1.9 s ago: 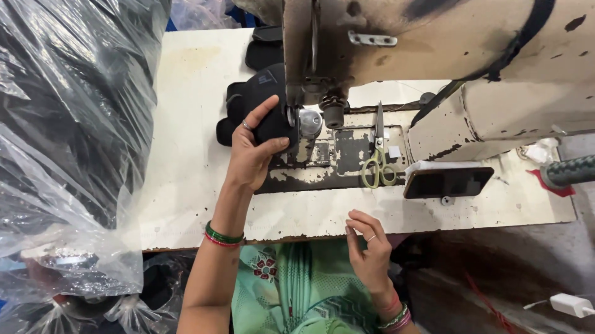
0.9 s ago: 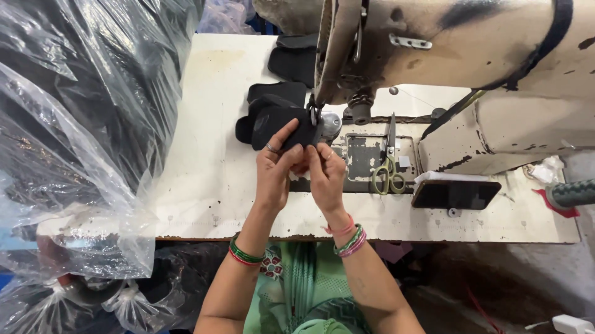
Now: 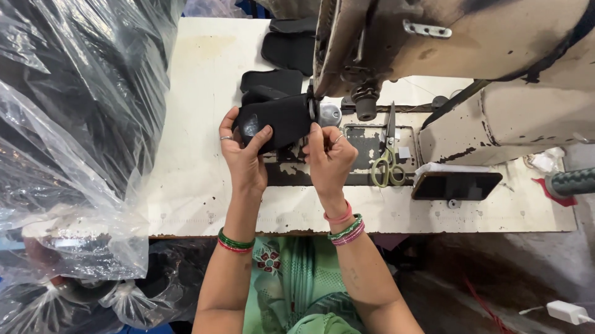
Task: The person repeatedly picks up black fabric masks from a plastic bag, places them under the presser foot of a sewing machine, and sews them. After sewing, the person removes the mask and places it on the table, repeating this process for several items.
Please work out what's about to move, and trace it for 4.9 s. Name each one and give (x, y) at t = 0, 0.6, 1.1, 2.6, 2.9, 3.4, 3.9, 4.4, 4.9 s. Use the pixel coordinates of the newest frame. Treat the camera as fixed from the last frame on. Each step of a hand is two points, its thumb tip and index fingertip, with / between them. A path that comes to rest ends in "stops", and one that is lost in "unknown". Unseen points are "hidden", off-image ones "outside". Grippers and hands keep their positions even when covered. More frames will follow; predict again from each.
black fabric piece with logo: (276, 122) (291, 142) (292, 133) (286, 116) stops
black fabric piece with logo: hidden hidden hidden hidden hidden (21, 265) (303, 247) (304, 245) (313, 159)
left hand: (268, 129)/(239, 109) (289, 161)/(270, 144) (302, 156)/(274, 136) (164, 211)/(160, 197) (60, 248)/(52, 240) (50, 264)/(23, 267) (280, 257)/(271, 227) (291, 230)/(292, 216) (304, 131)/(301, 122)
right hand: (315, 125)/(309, 141) (315, 142)/(315, 140) (325, 133)/(341, 125) (399, 218)/(407, 211) (397, 206)/(399, 204) (353, 217)/(355, 210) (328, 242)/(332, 238) (347, 263)/(348, 255) (340, 180)/(351, 179)

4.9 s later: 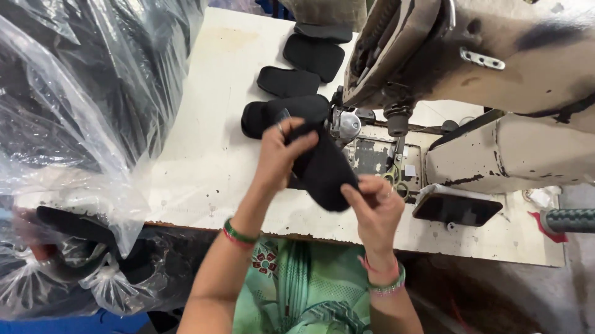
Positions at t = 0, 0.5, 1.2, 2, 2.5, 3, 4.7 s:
black fabric piece with logo: (322, 167) (310, 128) (304, 120) (308, 113) (303, 104) (294, 82) (293, 116)
left hand: (316, 139)/(314, 129) (318, 97)/(313, 85) (322, 143)/(321, 111) (329, 146)/(326, 104) (326, 129)/(321, 96) (304, 128)/(303, 103) outside
right hand: (345, 190)/(356, 190) (333, 150)/(346, 155) (451, 165)/(457, 153) (498, 186)/(520, 179) unknown

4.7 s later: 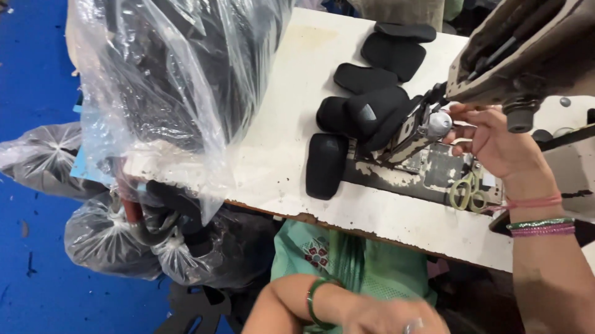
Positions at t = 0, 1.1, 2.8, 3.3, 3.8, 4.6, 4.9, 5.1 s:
round metal bobbin cover: (439, 122) (439, 121) (438, 173) stops
left hand: outside (396, 253)/(393, 245) (386, 253)/(382, 247) (391, 251)/(387, 247) (385, 252)/(376, 251) (388, 256)/(380, 253) stops
right hand: (464, 117)/(453, 112) (444, 116)/(435, 129) unknown

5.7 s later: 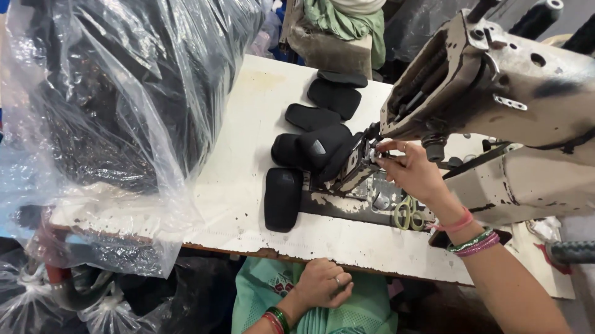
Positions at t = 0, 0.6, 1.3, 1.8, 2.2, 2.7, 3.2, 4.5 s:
green-handled scissors: (409, 207) (409, 207) (409, 207) (416, 195) (417, 216) (396, 253) (386, 255) (405, 169)
left hand: (351, 286)/(345, 283) (351, 284)/(345, 282) (353, 279)/(349, 278) (364, 283)/(359, 281) (373, 256)/(393, 240) (403, 241)/(406, 229) (417, 251)/(407, 237) (409, 172)/(411, 157)
right hand: (378, 163)/(377, 153) (384, 162)/(380, 151) (399, 158)/(400, 155) (407, 196)/(420, 190) (413, 208)/(409, 201) (436, 246)/(426, 229) (410, 247)/(402, 233) (412, 205)/(403, 196)

